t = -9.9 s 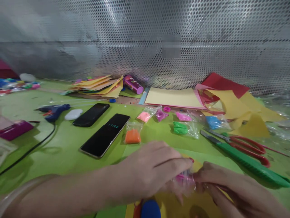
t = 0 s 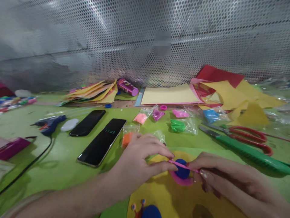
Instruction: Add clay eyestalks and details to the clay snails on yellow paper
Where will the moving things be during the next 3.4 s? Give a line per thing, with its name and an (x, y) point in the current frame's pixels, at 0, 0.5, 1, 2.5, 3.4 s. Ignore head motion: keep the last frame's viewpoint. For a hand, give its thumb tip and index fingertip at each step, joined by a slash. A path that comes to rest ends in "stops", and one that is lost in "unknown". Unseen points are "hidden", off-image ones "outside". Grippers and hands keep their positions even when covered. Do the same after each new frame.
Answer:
left hand: (178, 167)/(174, 161) (178, 167)/(175, 162) (177, 166)/(175, 162) (178, 167)/(175, 165) (172, 160)/(172, 158)

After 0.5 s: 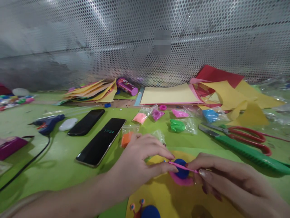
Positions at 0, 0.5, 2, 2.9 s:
left hand: (177, 167)/(175, 162) (177, 165)/(175, 162) (177, 167)/(175, 165) (172, 160)/(172, 157)

